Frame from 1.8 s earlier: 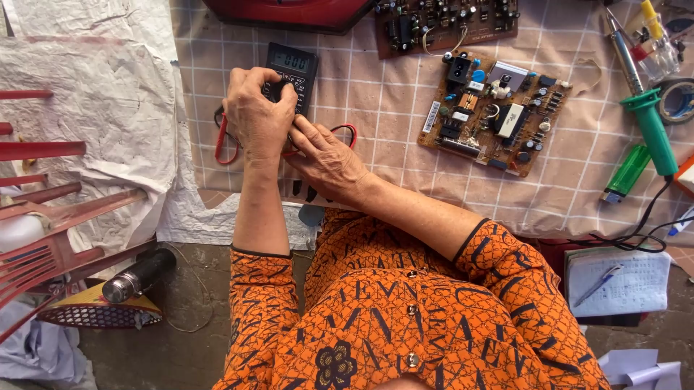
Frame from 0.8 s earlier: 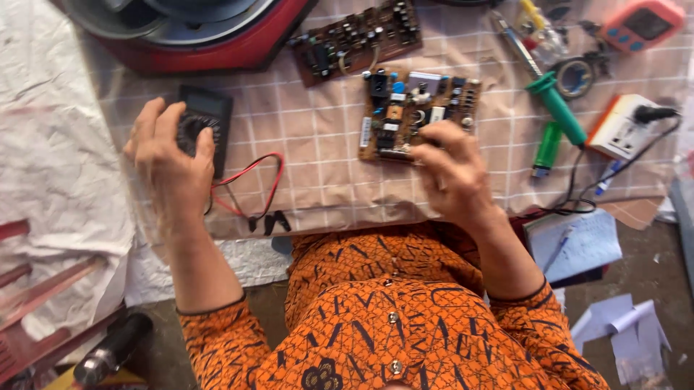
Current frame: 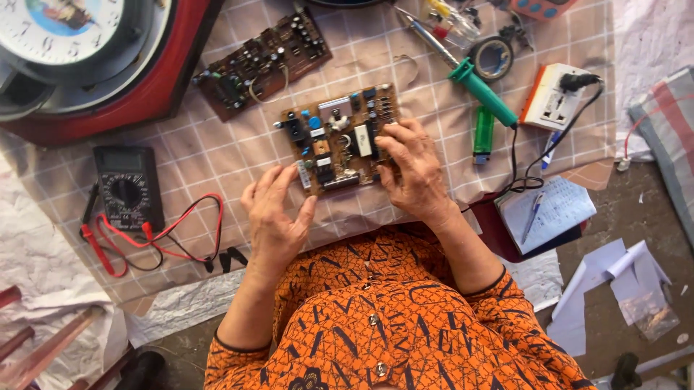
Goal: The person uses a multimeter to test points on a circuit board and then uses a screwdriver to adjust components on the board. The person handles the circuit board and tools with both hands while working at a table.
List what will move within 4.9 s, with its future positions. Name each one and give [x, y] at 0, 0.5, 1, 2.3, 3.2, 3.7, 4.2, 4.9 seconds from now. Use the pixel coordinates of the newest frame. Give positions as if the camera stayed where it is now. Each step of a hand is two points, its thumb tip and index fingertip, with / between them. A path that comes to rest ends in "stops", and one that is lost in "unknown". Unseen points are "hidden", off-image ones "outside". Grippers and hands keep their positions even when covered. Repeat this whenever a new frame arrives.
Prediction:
light brown power supply circuit board: [343, 139] [347, 156] stops
clear screwdriver with yellow collar: [447, 13] [447, 13] [445, 22] [276, 183] [253, 177] [256, 186] [265, 190] [248, 182]
clear screwdriver with red collar: [440, 31] [440, 31] hidden [418, 149] [434, 129] [426, 123] [425, 136] [433, 140]
left hand: [314, 195]/[295, 165] [309, 191]/[297, 171] [298, 207]/[289, 186] [282, 192]/[271, 176] [276, 168]/[261, 162] [275, 170]/[264, 167] [282, 174]/[274, 170] [263, 166]/[254, 160]
right hand: [377, 164]/[375, 139] [479, 51]/[468, 21] [462, 30]/[470, 19] [430, 136]/[437, 125] [457, 134]/[462, 124] [433, 136]/[433, 135] [421, 150]/[420, 155] [437, 154]/[436, 157]

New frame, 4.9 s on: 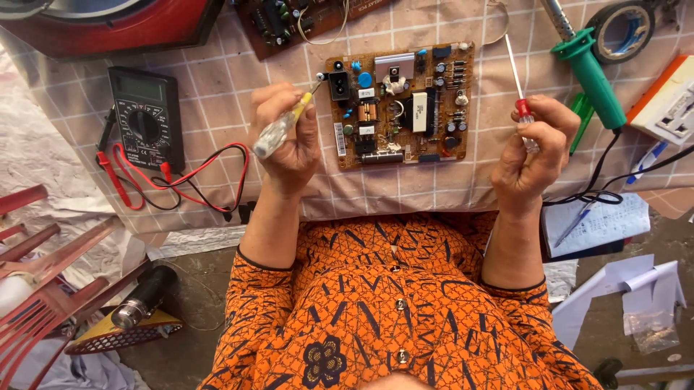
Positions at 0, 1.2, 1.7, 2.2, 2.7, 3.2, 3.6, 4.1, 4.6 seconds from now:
light brown power supply circuit board: [398, 106] [398, 106] [398, 106] [388, 107] [393, 105] [367, 124] [356, 159] [393, 114] [396, 112]
clear screwdriver with yellow collar: [287, 119] [308, 60] [316, 93] [319, 84] [273, 119] [261, 121] [284, 97] [277, 97] [273, 97]
left hand: [308, 102]/[298, 94] [328, 72]/[321, 42] [338, 94]/[316, 84] [330, 96]/[305, 70] [347, 102]/[308, 86] [335, 116]/[311, 89] [304, 114]/[298, 95] [306, 107]/[298, 98] [291, 109]/[268, 55]
right hand: [520, 124]/[520, 129] [524, 135]/[515, 116] [262, 94]/[281, 76] [257, 98]/[267, 78] [277, 117]/[252, 124] [269, 129]/[261, 135] [330, 132]/[310, 45] [422, 155]/[403, 120] [411, 160]/[402, 118]

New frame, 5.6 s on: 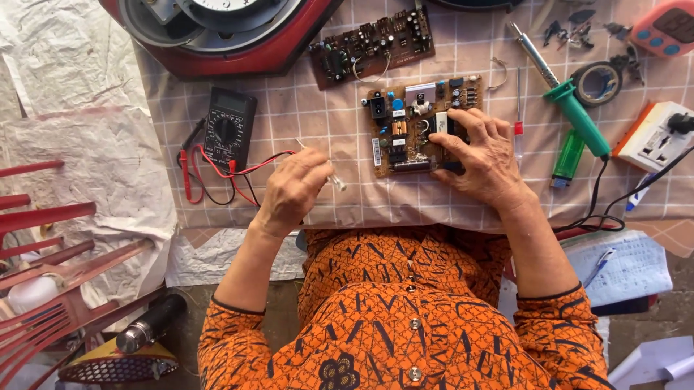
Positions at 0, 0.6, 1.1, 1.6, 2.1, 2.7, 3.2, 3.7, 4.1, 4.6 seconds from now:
clear screwdriver with yellow collar: [326, 172] [333, 87] [346, 80] [354, 73] [357, 73] [359, 65] [347, 72] [355, 69] stops
left hand: [327, 172]/[332, 170] [340, 95]/[326, 67] [361, 85]/[345, 69] [385, 77]/[370, 69] [377, 77]/[363, 69] [363, 62]/[370, 48] [373, 73]/[358, 36] [382, 72]/[368, 64] [372, 64]/[364, 51] [367, 66]/[361, 37]

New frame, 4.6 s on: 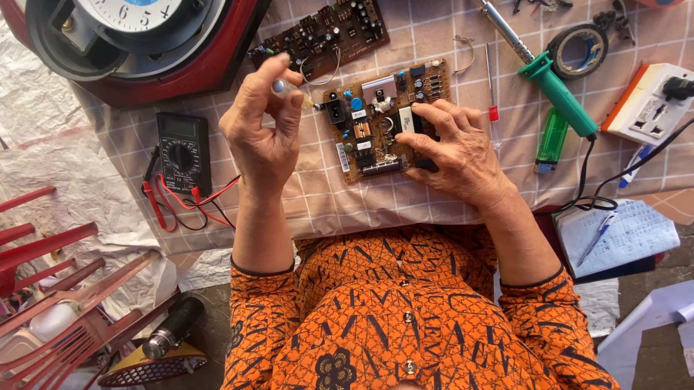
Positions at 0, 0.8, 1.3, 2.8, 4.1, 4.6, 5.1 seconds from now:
clear screwdriver with yellow collar: [290, 93] [297, 96] [298, 99] [298, 106] [303, 111] [297, 112] [289, 112]
left hand: [301, 92]/[287, 62] [308, 92]/[306, 76] [328, 97]/[301, 95] [295, 104]/[290, 85] [308, 111]/[300, 104] [311, 112]/[294, 102] [313, 122]/[284, 97]

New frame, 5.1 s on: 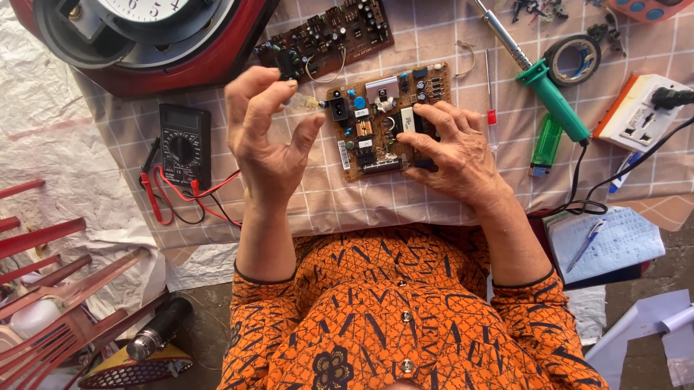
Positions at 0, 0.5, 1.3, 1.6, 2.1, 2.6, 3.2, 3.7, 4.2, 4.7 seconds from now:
left hand: [324, 113]/[297, 87] [307, 108]/[296, 92] [306, 106]/[284, 74] [320, 107]/[307, 94] [301, 107]/[306, 92] [294, 104]/[311, 113] [275, 111]/[300, 90] [279, 96]/[312, 94] [303, 90]/[323, 109] [280, 94]/[317, 102]

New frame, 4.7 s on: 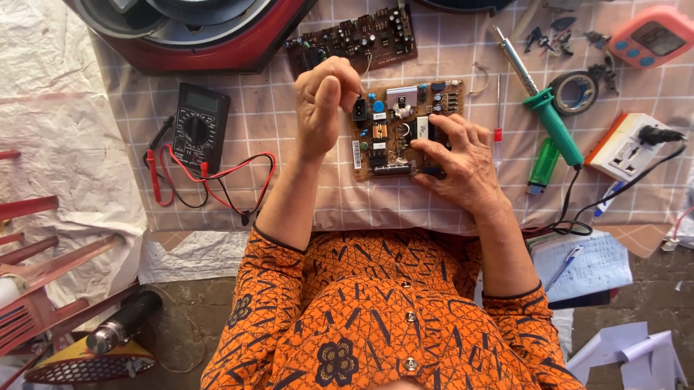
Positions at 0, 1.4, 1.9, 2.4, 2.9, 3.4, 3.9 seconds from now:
light brown power supply circuit board: [408, 129] [395, 141] [399, 140] [398, 139] [395, 139] [395, 139] [397, 133]
clear screwdriver with yellow collar: hidden [332, 84] [316, 70] [326, 75] [341, 93] [304, 73] [333, 79]
left hand: [336, 80]/[362, 95] [343, 94]/[357, 84] [307, 73]/[333, 54] [336, 87]/[330, 70] [340, 98]/[364, 89] [280, 94]/[309, 47] [335, 81]/[345, 72]
right hand: [416, 177]/[413, 142] [397, 184]/[400, 155] [400, 184]/[401, 152] [401, 182]/[401, 153] [392, 180]/[397, 154] [390, 177]/[397, 153] [393, 174]/[398, 150]

